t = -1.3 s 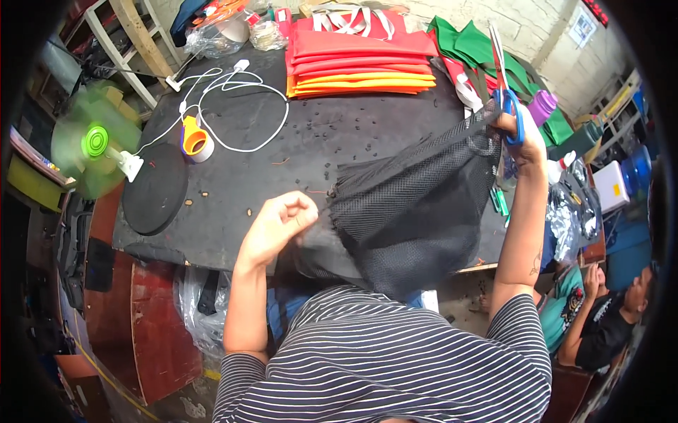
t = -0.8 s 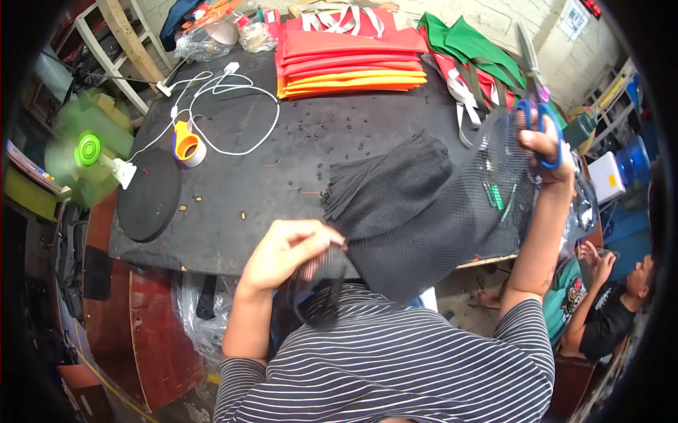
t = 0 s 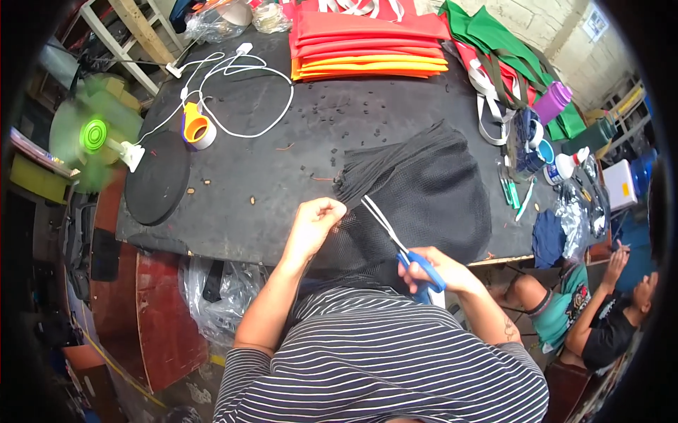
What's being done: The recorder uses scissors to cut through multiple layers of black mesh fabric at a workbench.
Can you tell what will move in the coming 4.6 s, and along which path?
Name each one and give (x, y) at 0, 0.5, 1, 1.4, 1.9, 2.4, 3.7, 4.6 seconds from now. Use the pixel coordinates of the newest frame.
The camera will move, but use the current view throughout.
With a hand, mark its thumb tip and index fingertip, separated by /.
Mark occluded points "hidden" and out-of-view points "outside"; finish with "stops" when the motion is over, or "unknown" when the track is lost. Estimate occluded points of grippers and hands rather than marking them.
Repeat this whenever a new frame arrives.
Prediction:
blue-handled scissors: (404, 252) (388, 252) (385, 247) (380, 250) (383, 243) (469, 109) (399, 247) (379, 244)
black mesh fabric: (408, 211) (406, 212) (406, 210) (404, 210) (406, 209) (401, 213) (417, 199) (402, 200)
left hand: (344, 207)/(345, 214) (343, 208)/(347, 214) (341, 208)/(345, 214) (339, 206)/(340, 213) (341, 204)/(342, 211) (360, 214)/(355, 200) (338, 204)/(339, 206) (338, 203)/(340, 205)
right hand: (408, 270)/(402, 275) (385, 265)/(393, 276) (378, 264)/(387, 270) (376, 268)/(383, 272) (374, 261)/(385, 264) (431, 146)/(439, 126) (405, 263)/(400, 274) (379, 257)/(386, 268)

